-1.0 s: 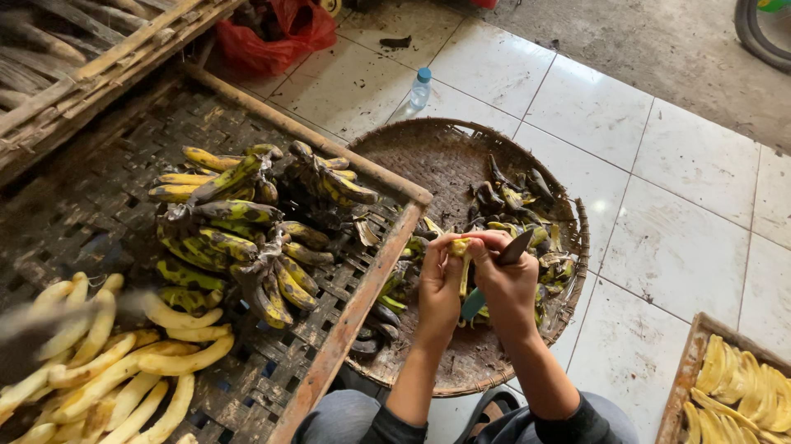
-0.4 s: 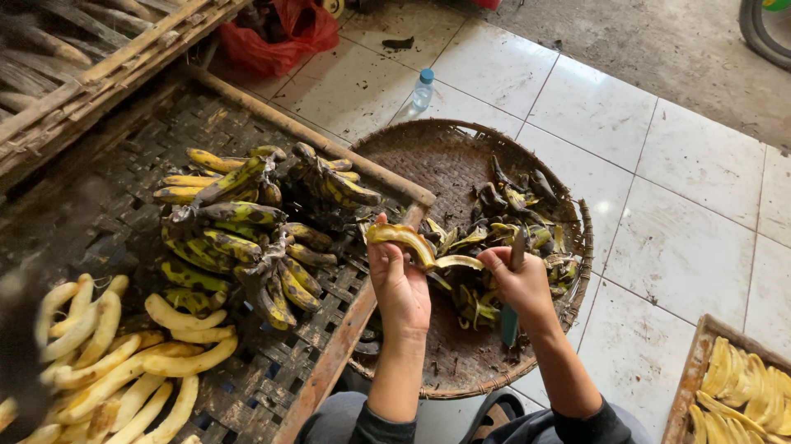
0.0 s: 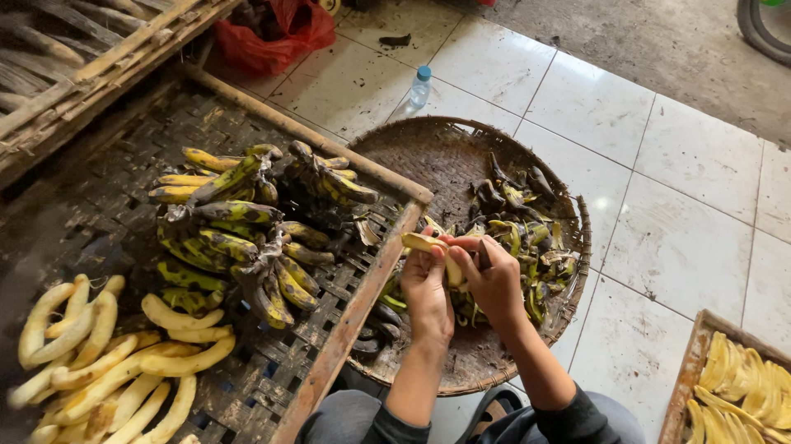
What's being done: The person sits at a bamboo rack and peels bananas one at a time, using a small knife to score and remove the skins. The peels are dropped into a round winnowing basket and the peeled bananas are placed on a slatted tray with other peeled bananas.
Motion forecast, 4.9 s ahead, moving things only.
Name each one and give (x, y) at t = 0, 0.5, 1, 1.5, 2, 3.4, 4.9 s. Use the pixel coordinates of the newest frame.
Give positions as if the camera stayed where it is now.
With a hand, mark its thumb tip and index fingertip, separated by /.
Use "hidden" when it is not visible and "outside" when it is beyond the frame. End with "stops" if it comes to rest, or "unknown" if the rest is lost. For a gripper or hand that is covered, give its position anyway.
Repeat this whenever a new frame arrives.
small knife with teal handle: (483, 259) (491, 257) (498, 254) (505, 252) (475, 305) (520, 290) (536, 303)
banana: (431, 252) (437, 250) (434, 245) (381, 237) (151, 342) stops
left hand: (436, 246)/(430, 228) (430, 253)/(436, 237) (460, 253)/(442, 236) (392, 237)/(367, 220) (225, 287)/(163, 323) (465, 264)/(441, 264) (462, 275)/(456, 253)
right hand: (457, 249)/(456, 243) (458, 250)/(458, 246) (468, 250)/(464, 239) (480, 243)/(479, 239) (417, 281)/(421, 261) (471, 261)/(481, 274) (475, 262)/(476, 249)

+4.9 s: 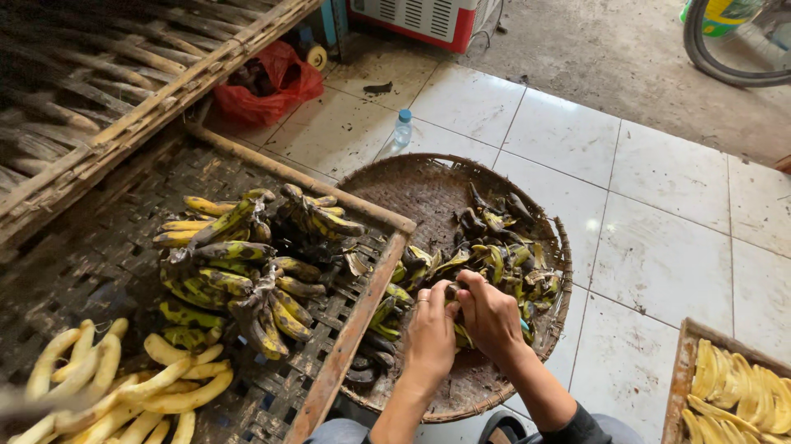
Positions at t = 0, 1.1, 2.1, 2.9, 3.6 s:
small knife with teal handle: (522, 323) hidden (519, 281) (495, 294) (444, 313)
banana: (452, 294) (433, 278) (419, 270) (410, 277) (183, 363)
banana peel: hidden hidden (481, 251) (453, 275) hidden
left hand: (452, 301)/(444, 281) (423, 276)/(428, 261) (435, 275)/(421, 263) (398, 271)/(400, 255) (323, 267)/(312, 260)
right hand: (462, 287)/(462, 275) (456, 282)/(453, 280) (497, 241)/(491, 253) (471, 272)/(472, 268) (401, 282)/(411, 273)

